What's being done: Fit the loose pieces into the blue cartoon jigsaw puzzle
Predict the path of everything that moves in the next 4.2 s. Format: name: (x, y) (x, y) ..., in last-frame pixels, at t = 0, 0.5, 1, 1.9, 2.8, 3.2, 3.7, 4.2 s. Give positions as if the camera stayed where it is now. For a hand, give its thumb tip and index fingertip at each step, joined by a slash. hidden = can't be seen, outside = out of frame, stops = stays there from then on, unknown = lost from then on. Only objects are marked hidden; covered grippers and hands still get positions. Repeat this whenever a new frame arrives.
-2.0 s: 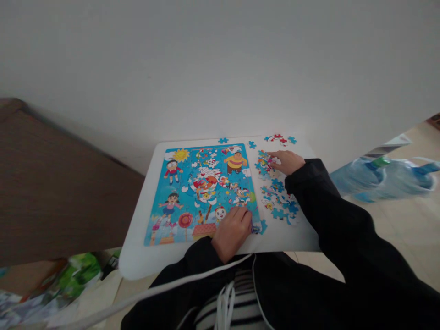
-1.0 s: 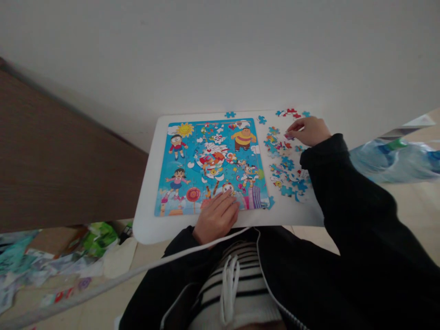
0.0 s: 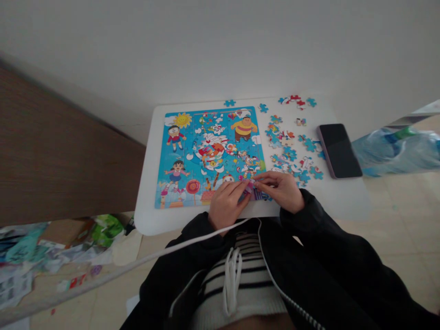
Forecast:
left hand: (250, 193)/(250, 183) (245, 194)/(254, 187) (250, 186)/(250, 174) (252, 193)/(254, 188) (248, 208)/(250, 200) (249, 208)/(252, 198) (249, 207)/(251, 196) (248, 203)/(251, 195)
right hand: (254, 184)/(253, 181) (257, 186)/(252, 179) (254, 189)/(258, 188) (259, 192)/(254, 190) (255, 193)/(254, 193) (255, 196)/(254, 198) (255, 197)/(252, 194) (257, 197)/(254, 198)

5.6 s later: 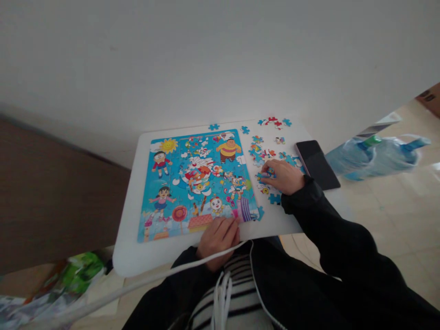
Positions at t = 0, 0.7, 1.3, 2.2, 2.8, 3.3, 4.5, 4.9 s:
blue jigsaw piece: (262, 175) (237, 207) (228, 208) (226, 209) (231, 208) (229, 213) stops
left hand: (237, 228)/(241, 223) (229, 234)/(234, 226) (222, 230)/(225, 222) (223, 231)/(227, 222) (225, 228)/(229, 218) (226, 229)/(229, 217) (227, 229)/(229, 221) (228, 228)/(231, 221)
right hand: (262, 178)/(263, 173) (241, 207)/(242, 206) (230, 211)/(227, 207) (229, 210)/(225, 208) (236, 209)/(231, 206) (234, 217)/(230, 210) stops

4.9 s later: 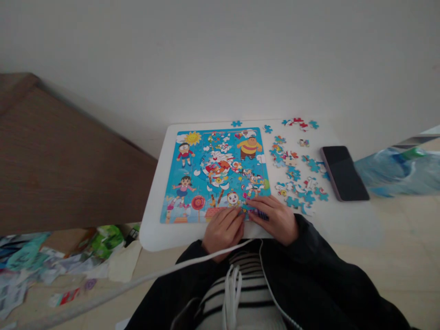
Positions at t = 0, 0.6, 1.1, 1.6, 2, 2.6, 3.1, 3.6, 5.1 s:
blue jigsaw piece: (245, 208) (283, 201) (291, 203) stops
left hand: (242, 223)/(246, 216) (252, 216)/(255, 204) (257, 224)/(258, 201) (259, 225)/(258, 201) (259, 225)/(258, 202) (258, 225)/(258, 202) (258, 225)/(258, 203) (258, 225)/(258, 202) (256, 225)/(257, 205)
right hand: (250, 213)/(246, 203) (279, 204)/(281, 199) (313, 203)/(312, 197) (310, 208)/(306, 200) (340, 183)/(339, 173) (306, 186)/(303, 172) (312, 194)/(310, 180) (293, 165)/(288, 159) (275, 168)/(270, 165)

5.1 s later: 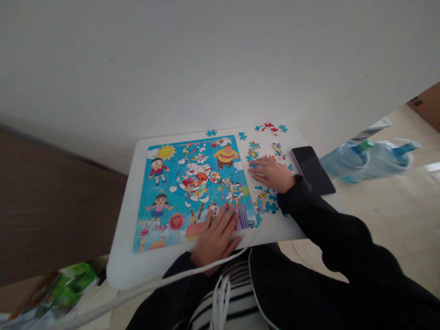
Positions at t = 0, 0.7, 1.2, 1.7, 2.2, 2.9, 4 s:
left hand: (240, 236)/(239, 215) (240, 243)/(238, 218) (241, 247)/(238, 219) (238, 247)/(239, 227) (220, 237)/(224, 229) (211, 239)/(211, 241) (211, 239)/(213, 259)
right hand: (253, 175)/(248, 172) (258, 189)/(249, 183) (253, 190)/(243, 180) (245, 226)/(233, 216) (250, 233)/(239, 225) (253, 236)/(246, 230) (263, 225)/(273, 247)

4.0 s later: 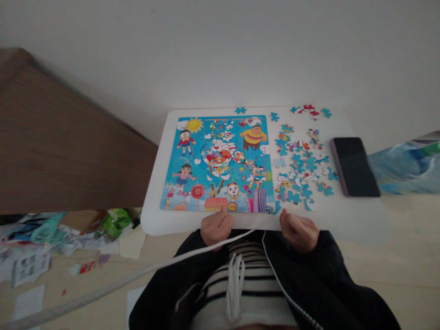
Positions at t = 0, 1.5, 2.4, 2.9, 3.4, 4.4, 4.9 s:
blue jigsaw piece: (294, 196) (283, 190) (256, 194) (243, 198) (272, 199) (302, 175) hidden
left hand: (228, 213)/(227, 231) (237, 212)/(234, 227) (227, 218)/(228, 223) (240, 218)/(244, 205) (239, 218)/(244, 207) (235, 213)/(243, 206) (235, 212)/(242, 206)
right hand: (282, 211)/(289, 234) (285, 198)/(282, 184) (267, 204)/(260, 195) (251, 206)/(246, 201) (276, 204)/(273, 197) (306, 183)/(298, 176) (286, 168)/(277, 160)

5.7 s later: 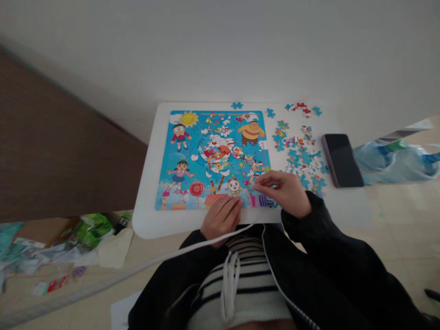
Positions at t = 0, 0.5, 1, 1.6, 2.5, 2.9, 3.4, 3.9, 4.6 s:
pale blue jigsaw piece: (250, 184) (242, 193) (243, 196) stops
right hand: (255, 184)/(256, 182) (244, 190)/(247, 195) (247, 201)/(245, 192) (246, 200)/(245, 192) (247, 200)/(248, 197) (252, 211)/(243, 204) (258, 212)/(243, 206) (261, 214)/(249, 207) (320, 195)/(320, 179)

